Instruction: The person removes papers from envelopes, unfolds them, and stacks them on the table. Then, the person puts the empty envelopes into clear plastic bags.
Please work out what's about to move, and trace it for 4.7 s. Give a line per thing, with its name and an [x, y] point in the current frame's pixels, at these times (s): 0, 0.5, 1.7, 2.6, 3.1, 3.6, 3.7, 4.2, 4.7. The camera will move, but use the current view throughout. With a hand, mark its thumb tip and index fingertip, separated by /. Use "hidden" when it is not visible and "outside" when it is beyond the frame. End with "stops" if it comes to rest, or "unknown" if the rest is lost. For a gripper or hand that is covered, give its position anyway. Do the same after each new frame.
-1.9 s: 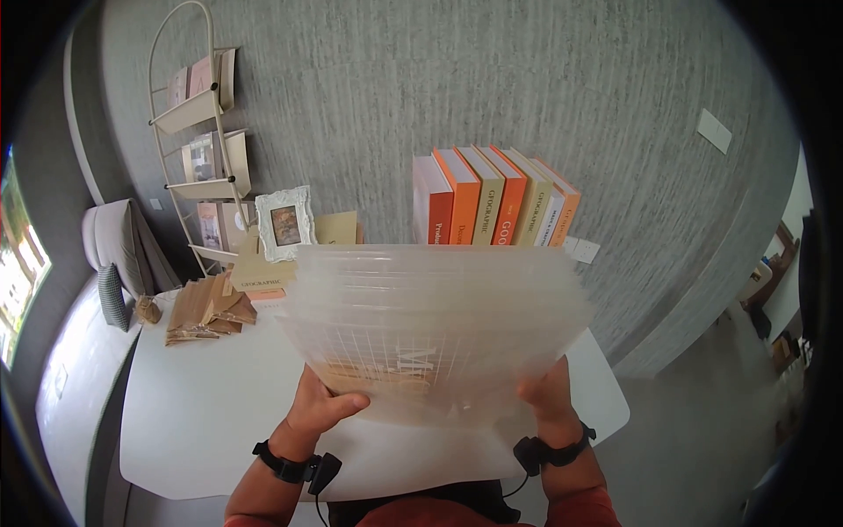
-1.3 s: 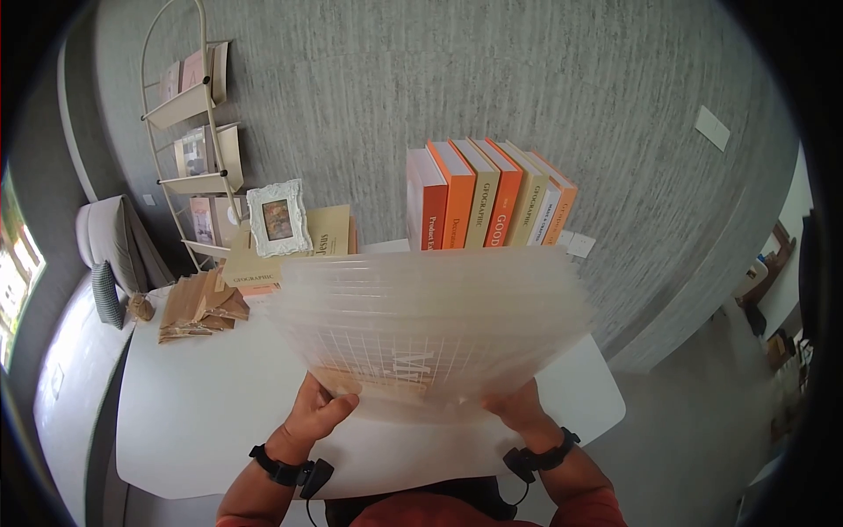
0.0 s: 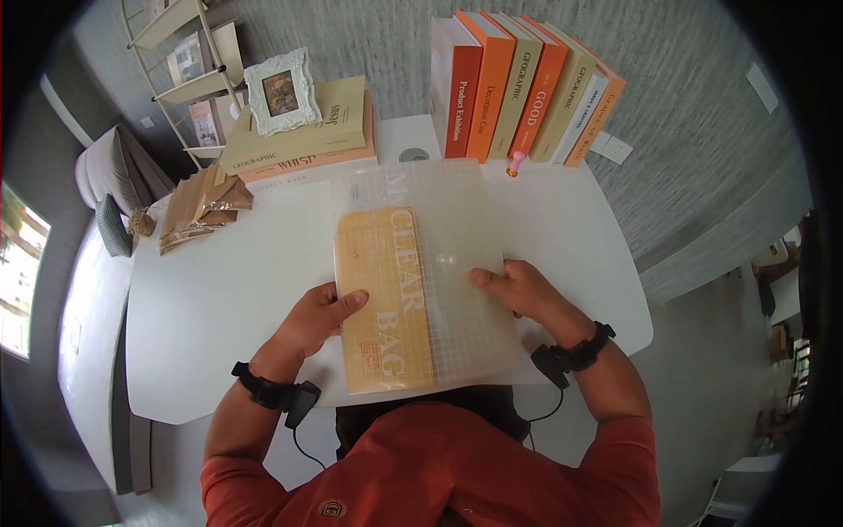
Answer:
clear plastic bag with grid print: [424, 279] [426, 282] [426, 282] [421, 277] [429, 270] [430, 277] [429, 276] [425, 272] [369, 262]
yellow paper envelope: [383, 300] [383, 298] [383, 298] [383, 298] [383, 298] [383, 298] [383, 298] [384, 292] [432, 259]
left hand: [363, 292]/[369, 298] [325, 289]/[324, 293] [315, 310]/[315, 303] [417, 389]/[425, 338] [418, 388]/[423, 338] [351, 304]/[328, 274] [354, 302]/[334, 277] [351, 300]/[340, 270] [267, 289]/[271, 278]
right hand: [471, 273]/[477, 276] [657, 364]/[602, 394] [540, 299]/[547, 308] [465, 288]/[473, 247] [526, 275]/[522, 254] [490, 282]/[492, 266] [484, 279]/[488, 265] [424, 274]/[420, 250] [465, 246]/[455, 236]

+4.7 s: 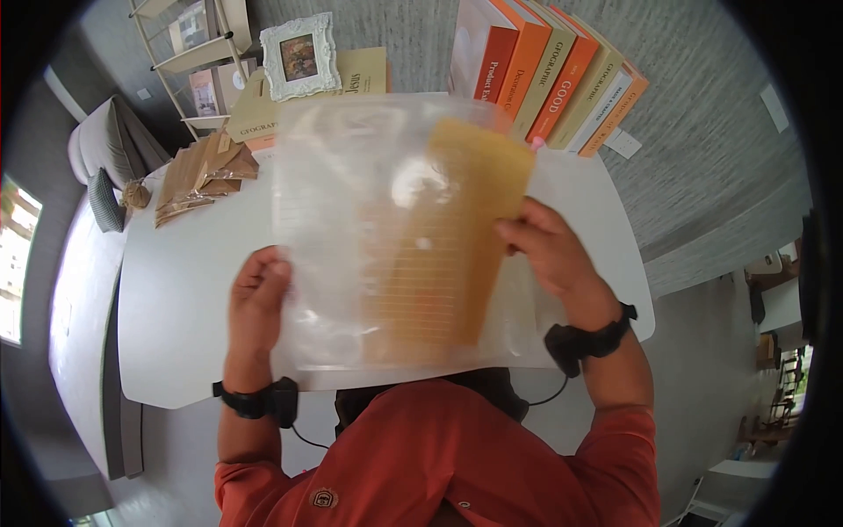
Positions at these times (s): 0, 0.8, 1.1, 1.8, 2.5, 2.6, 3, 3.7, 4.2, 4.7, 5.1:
clear plastic bag with grid print: [389, 237] [239, 289] [227, 282] [227, 282] [227, 282] [227, 282] [227, 282] [227, 282] hidden hidden hidden
yellow paper envelope: [461, 237] [570, 262] [567, 263] [562, 258] [562, 258] [562, 258] [562, 258] [562, 258] hidden hidden hidden
clear plastic bag with barcode: hidden [444, 259] [444, 259] [443, 256] [382, 263] [378, 263] [381, 262] [396, 245] [242, 260] [220, 296] [220, 296]
yellow paper envelope: hidden [404, 277] [404, 277] [404, 277] [404, 277] [404, 277] [336, 284] [349, 281] [534, 249] [566, 270] [559, 277]
left hand: [281, 263]/[285, 251] [176, 314]/[175, 309] [159, 303]/[152, 297] [367, 256]/[351, 250] [307, 276]/[288, 283] [307, 273]/[286, 283] [293, 265]/[292, 258] [290, 269]/[303, 255] [137, 296]/[148, 284] [154, 304]/[140, 291] [255, 338]/[248, 312]
right hand: [498, 226]/[486, 215] [586, 242]/[580, 230] [584, 241]/[580, 229] [496, 249]/[519, 224] [412, 302]/[435, 224] [395, 308]/[403, 244] [465, 248]/[459, 212] [412, 273]/[403, 247] [569, 236]/[555, 205] [587, 249]/[584, 228] [577, 253]/[576, 232]

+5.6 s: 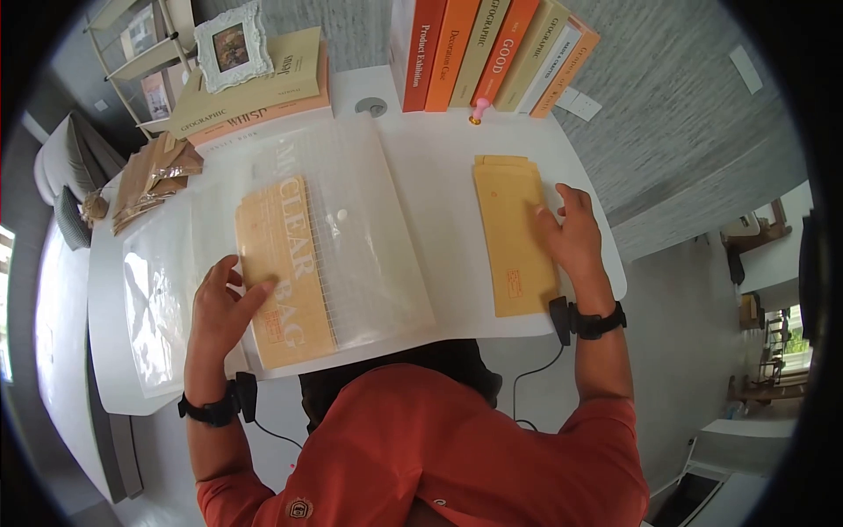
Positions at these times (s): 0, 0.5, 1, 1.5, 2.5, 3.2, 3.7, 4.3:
clear plastic bag with grid print: [332, 244] [319, 251] [321, 248] [317, 253] [342, 234] [178, 301] [158, 303] [158, 303]
yellow paper envelope: [285, 273] [276, 286] [275, 283] [278, 284] [286, 277] [530, 224] [514, 227] [503, 236]
left hand: [266, 286]/[235, 263] [252, 286]/[259, 279] [245, 284]/[262, 271] [247, 286]/[259, 269] [244, 287]/[261, 257] [126, 325]/[119, 317] [233, 296]/[212, 267] [239, 280]/[245, 262]
right hand: [544, 211]/[559, 191] [326, 296]/[327, 237] [335, 264]/[341, 208] [365, 277]/[363, 221] [330, 277]/[325, 243] [553, 203]/[547, 187] [539, 206]/[541, 184] [340, 305]/[334, 236]

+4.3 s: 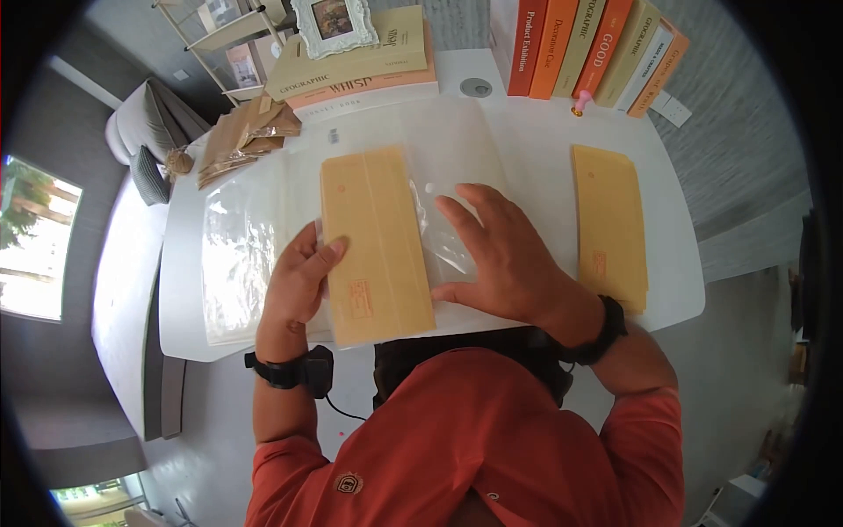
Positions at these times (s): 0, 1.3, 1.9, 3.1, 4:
clear plastic bag with barcode: [421, 224] [428, 196] [252, 212] [248, 252] [248, 252]
yellow paper envelope: [375, 245] [373, 231] [596, 186] [615, 230] [615, 230]
yellow paper envelope: hidden hidden [381, 236] [381, 236] [371, 220]
left hand: [341, 236]/[347, 221] [341, 249]/[350, 215] [176, 263]/[184, 250] [358, 238]/[330, 214] [334, 235]/[340, 206]
right hand: [445, 273]/[449, 203] [478, 211]/[456, 195] [630, 189]/[615, 153] [458, 266]/[465, 211] [506, 223]/[506, 201]

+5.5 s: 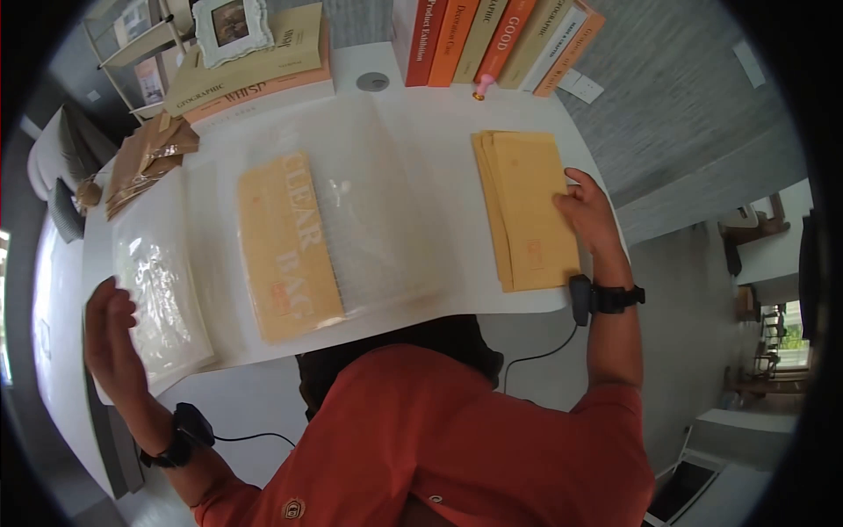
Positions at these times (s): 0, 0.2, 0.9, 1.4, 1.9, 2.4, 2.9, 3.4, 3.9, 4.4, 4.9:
clear plastic bag with grid print: [339, 224] [339, 224] [319, 228] [301, 207] [333, 200] [162, 275] [163, 291] [163, 291] [163, 291] [163, 291] hidden
yellow paper envelope: [288, 246] [288, 246] [282, 253] [269, 239] [291, 233] [545, 191] [534, 212] [534, 212] [534, 212] [534, 212] hidden
clear plastic bag with grid print: hidden hidden hidden hidden hidden [335, 219] [335, 219] [313, 229] [317, 234] [333, 206] [199, 233]
yellow paper envelope: hidden hidden hidden hidden hidden [287, 247] [287, 247] [272, 257] [263, 258] [274, 245] [420, 173]
left hand: [120, 300]/[111, 279] [263, 259]/[224, 228] [250, 257]/[261, 235] [239, 273]/[241, 231] [237, 248]/[255, 223] [110, 306]/[106, 302] [266, 279]/[234, 247] [248, 262]/[251, 247] [242, 278]/[238, 239] [237, 263]/[240, 229] [110, 297]/[119, 276]
right hand: [559, 197]/[565, 174] [566, 195]/[573, 167] [365, 253]/[363, 208] [416, 216]/[417, 191] [324, 253]/[311, 217] [580, 179]/[573, 153] [571, 198]/[580, 174] [370, 269]/[378, 216] [438, 175]/[436, 149] [382, 236]/[369, 205] [466, 169]/[445, 144]

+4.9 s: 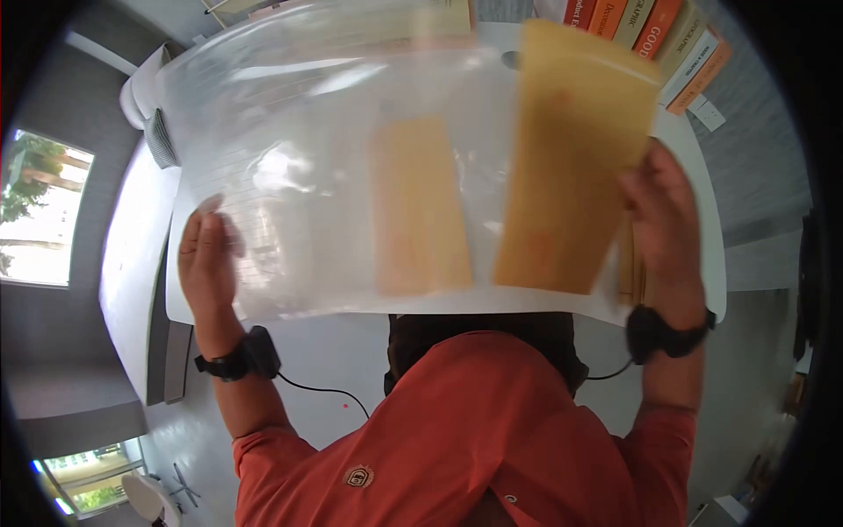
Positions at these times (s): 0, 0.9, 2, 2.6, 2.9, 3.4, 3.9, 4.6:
clear plastic bag with grid print: [323, 171] [263, 210] [263, 210] [263, 210] hidden hidden hidden hidden
yellow paper envelope: [576, 161] [675, 229] [675, 229] [675, 229] hidden hidden hidden hidden
clear plastic bag with barcode: hidden [481, 194] [465, 176] [489, 185] [299, 172] [262, 217] stops
yellow paper envelope: [420, 207] [420, 207] [418, 202] [428, 223] [637, 164] [694, 225] [697, 249] [697, 249]
yellow paper envelope: hidden hidden hidden hidden [417, 209] [417, 209] [417, 209] [399, 214]
left hand: [208, 215]/[223, 197] [400, 220]/[353, 173] [385, 229]/[391, 186] [361, 209]/[391, 193] [183, 227]/[194, 213] [150, 272]/[144, 247] [403, 218]/[343, 166] [375, 210]/[387, 190]
right hand: [629, 168]/[609, 137] [701, 228]/[708, 205] [535, 209]/[549, 189] [473, 207]/[469, 192] [686, 159]/[671, 136] [721, 217]/[718, 196] [555, 272]/[567, 229] [559, 196]/[569, 166]

